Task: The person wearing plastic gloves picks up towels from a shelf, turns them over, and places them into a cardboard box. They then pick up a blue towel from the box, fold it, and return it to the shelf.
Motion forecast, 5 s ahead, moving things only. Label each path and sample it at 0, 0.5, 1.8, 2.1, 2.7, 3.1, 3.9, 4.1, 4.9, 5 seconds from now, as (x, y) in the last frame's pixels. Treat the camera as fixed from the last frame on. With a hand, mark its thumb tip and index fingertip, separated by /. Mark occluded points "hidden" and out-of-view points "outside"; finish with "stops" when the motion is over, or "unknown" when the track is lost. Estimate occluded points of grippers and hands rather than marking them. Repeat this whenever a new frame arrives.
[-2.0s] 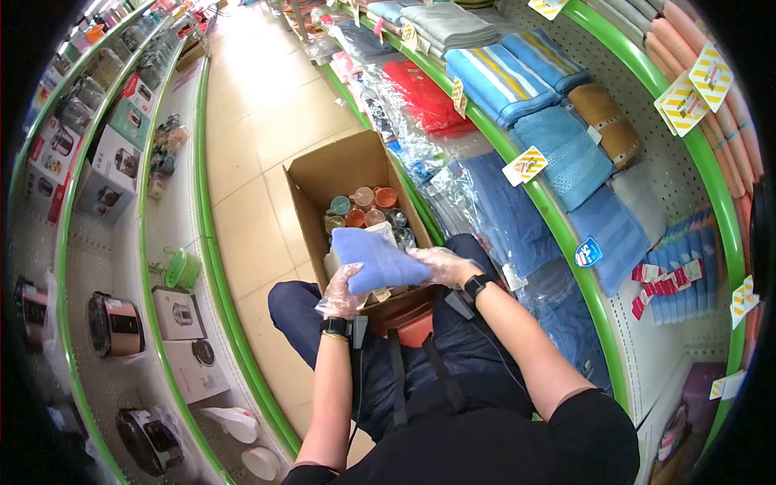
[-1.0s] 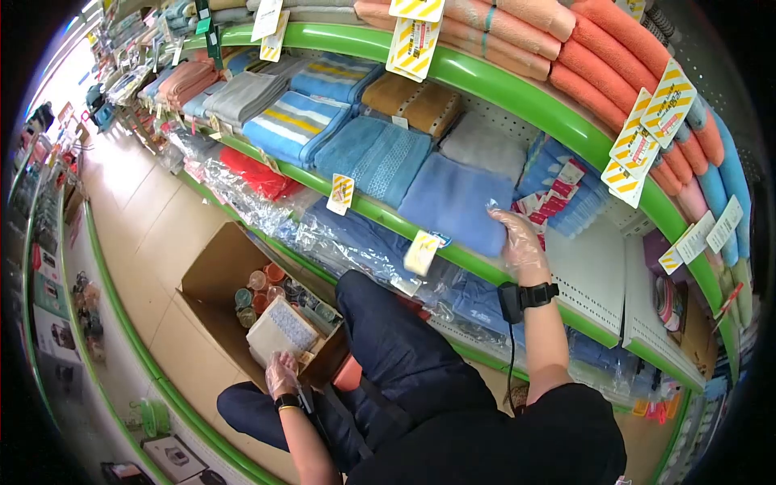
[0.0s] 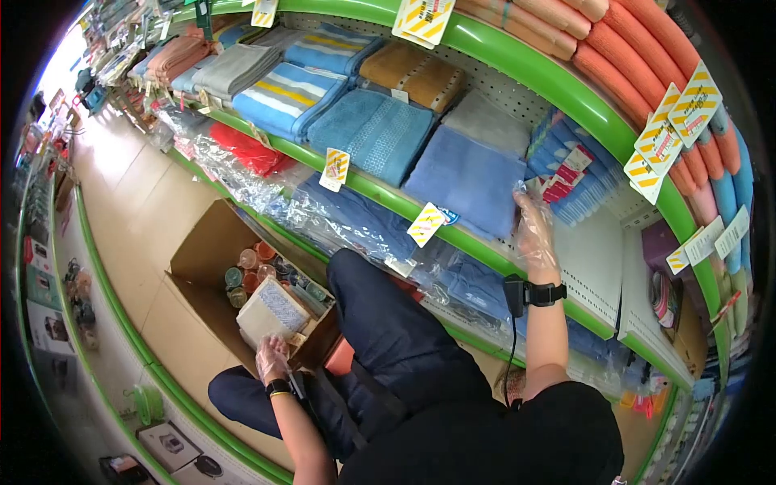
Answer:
periwinkle blue folded towel: (468, 181) (469, 180) (339, 310) (327, 329) (273, 309) (272, 311) (273, 310) (273, 310) (258, 309) (258, 309)
blue towel with shield sticker: (459, 184) (459, 184) (459, 184) (459, 184) (459, 184) (459, 184) (461, 182) (460, 180) (319, 348) (306, 350)
left hand: (265, 336)/(270, 336) (264, 337)/(268, 335) (268, 337)/(305, 312) (308, 360)/(300, 342) (258, 341)/(256, 337) (256, 343)/(262, 339) (250, 346)/(257, 337) (251, 340)/(252, 334) (305, 373)/(305, 371) (288, 374)/(287, 374)
right hand: (520, 192)/(520, 184) (529, 198)/(515, 207) (366, 295)/(354, 300) (351, 316)/(346, 311) (380, 292)/(367, 289) (545, 201)/(537, 191) (500, 185)/(493, 182) (488, 193)/(482, 190) (344, 335)/(333, 329) (337, 332)/(326, 327)

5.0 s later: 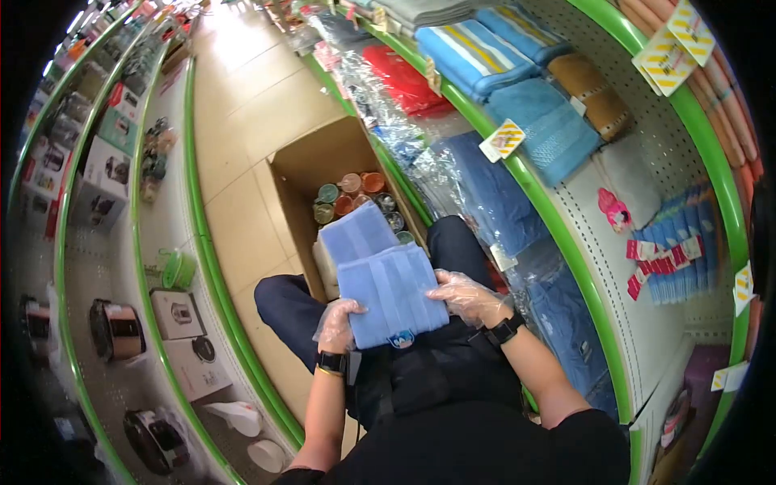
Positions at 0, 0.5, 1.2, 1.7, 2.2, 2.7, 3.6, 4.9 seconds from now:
blue towel with shield sticker: (392, 295) (357, 244) (361, 245) (360, 244) (354, 237) (354, 237) hidden hidden
teal towel with woven band: (544, 126) (544, 126) (544, 126) (547, 122) (458, 232) (414, 288) (362, 244) (362, 243)
left hand: (357, 308)/(356, 308) (335, 271)/(335, 266) (333, 271)/(338, 263) (332, 257)/(324, 253) (325, 247)/(364, 236) (384, 297)/(391, 289) (343, 272)/(337, 257) (336, 266)/(324, 250)
right hand: (430, 291)/(419, 281) (463, 269)/(459, 265) (574, 176)/(537, 171) (581, 134)/(572, 127) (515, 268)/(506, 245) (440, 290)/(431, 268) (605, 197)/(588, 188) (560, 161)/(559, 142)

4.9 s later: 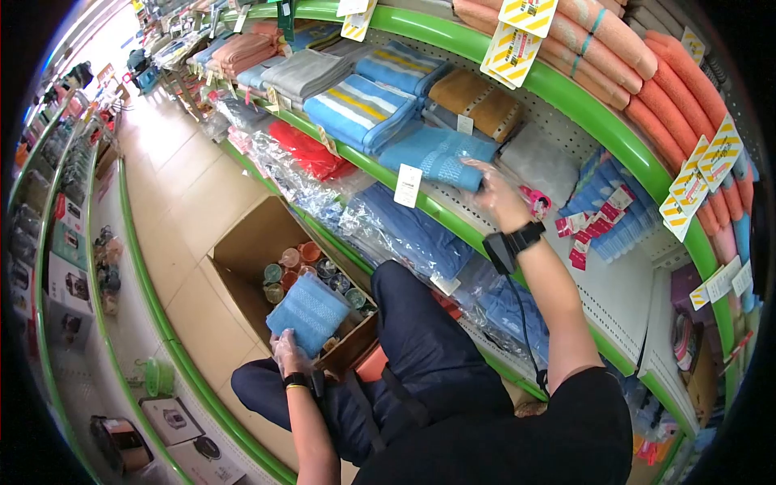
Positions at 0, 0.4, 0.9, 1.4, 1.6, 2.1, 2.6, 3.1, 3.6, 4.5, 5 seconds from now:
teal towel with white tag: (438, 155) (374, 314) (359, 342) (305, 315) (305, 316) (306, 314) (353, 320) (405, 214) (430, 159) (431, 153) (435, 154)
left hand: (296, 339)/(281, 328) (282, 329)/(310, 304) (338, 366)/(339, 360) (293, 330)/(293, 328) (294, 329)/(292, 328) (292, 325)/(286, 319) (328, 327)/(323, 307) (288, 333)/(288, 327) (285, 335)/(284, 330) (287, 334)/(281, 332) (301, 334)/(292, 337)
right hand: (458, 181)/(454, 163) (414, 300)/(399, 283) (388, 329)/(386, 319) (398, 311)/(394, 304) (395, 312)/(393, 306) (391, 306)/(386, 300) (386, 308)/(372, 305) (439, 215)/(431, 195) (453, 170)/(455, 165) (460, 164)/(474, 164) (350, 298)/(348, 274)

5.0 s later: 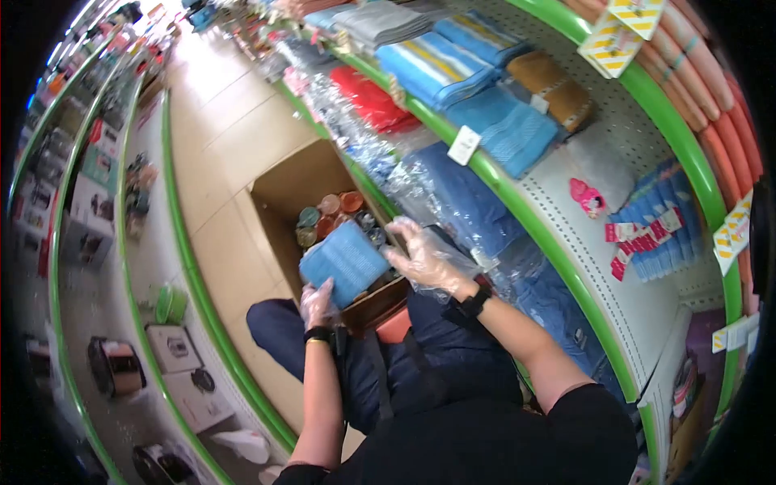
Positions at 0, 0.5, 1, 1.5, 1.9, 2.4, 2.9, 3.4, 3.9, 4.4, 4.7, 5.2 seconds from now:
blue towel with shield sticker: hidden hidden (356, 247) (356, 247) (356, 247) (356, 247) (319, 257) (311, 263) (320, 264) (325, 266) (351, 274) (537, 215)
teal towel with woven band: (344, 262) (329, 267) (384, 276) (474, 176) (511, 116) stops
left hand: (330, 281)/(320, 283) (330, 276)/(325, 273) (345, 291)/(345, 268) (324, 279)/(327, 284) (321, 282)/(325, 282) (315, 283)/(316, 287) (329, 280)/(320, 279) (327, 280)/(319, 280) (319, 280)/(316, 282) (319, 283)/(322, 279) (330, 303)/(330, 298) (339, 279)/(348, 266)
right hand: (394, 252)/(396, 227) (365, 279)/(371, 258) (415, 265)/(393, 265) (493, 193)/(489, 166) (531, 135)/(529, 130) (528, 134)/(525, 139) (396, 242)/(400, 208) (362, 274)/(361, 253) (359, 253)/(368, 253) (366, 258)/(361, 256) (390, 272)/(375, 264) (555, 232)/(551, 213)

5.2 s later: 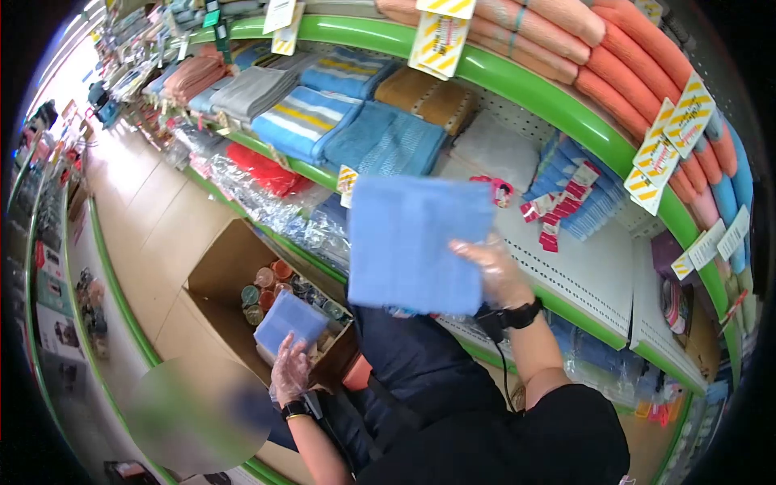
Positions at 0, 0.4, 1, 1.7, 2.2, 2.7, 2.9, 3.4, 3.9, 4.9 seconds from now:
periwinkle blue folded towel: (291, 323) (291, 323) (287, 326) (284, 329) (288, 338) (378, 288) (464, 211) (471, 199) stops
blue towel with shield sticker: (420, 244) (467, 204) stops
left hand: (285, 351)/(290, 336) (283, 349)/(289, 339) (289, 344)/(289, 355) (284, 344)/(282, 354) (272, 363)/(275, 355) (307, 353)/(309, 341) (287, 349)/(292, 345) (280, 353)/(285, 349) stops
right hand: (452, 247)/(445, 228) (495, 209)/(514, 192) (506, 203)/(523, 192) (381, 269)/(386, 235) (336, 306)/(323, 327) (408, 288)/(398, 277) (502, 225)/(491, 216) (504, 201)/(499, 200) (506, 197)/(512, 197) (514, 208)/(506, 203)

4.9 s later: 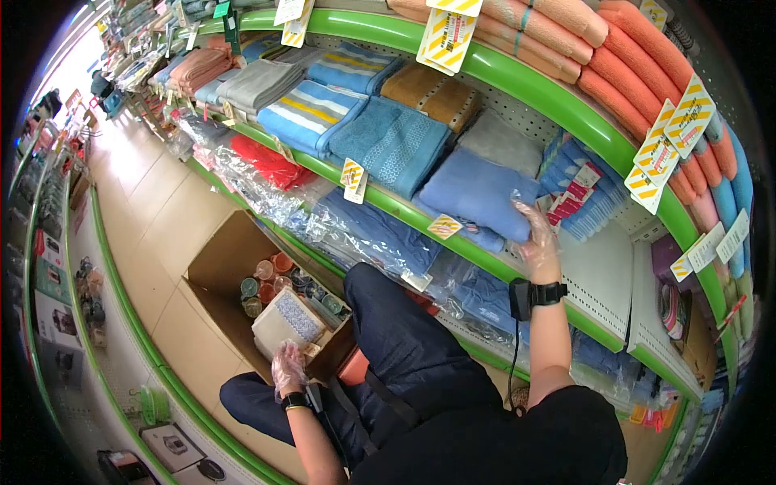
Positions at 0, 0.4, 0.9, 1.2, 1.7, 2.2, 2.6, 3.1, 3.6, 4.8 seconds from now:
periwinkle blue folded towel: (479, 193) (405, 284) (304, 346) (277, 332) (288, 327) (295, 329) (292, 328) (266, 327) (266, 327) hidden
blue towel with shield sticker: (477, 235) (477, 235) (477, 235) (477, 235) (477, 235) (477, 235) (467, 200) (450, 245) (288, 336) (294, 329)
left hand: (279, 346)/(283, 342) (278, 340)/(298, 334) (292, 354)/(300, 347) (275, 343)/(264, 329) (276, 345)/(270, 342) (276, 346)/(272, 343) (275, 346)/(274, 344) (260, 338)/(254, 331) (273, 351)/(276, 338) (277, 349)/(266, 346)
right hand: (516, 206)/(508, 201) (457, 271)/(446, 266) (327, 330)/(321, 322) (319, 320)/(315, 317) (386, 288)/(377, 272) (532, 206)/(516, 206) (502, 200)/(491, 195) (498, 261)/(492, 244) (305, 328)/(299, 323) (430, 178)/(395, 195)

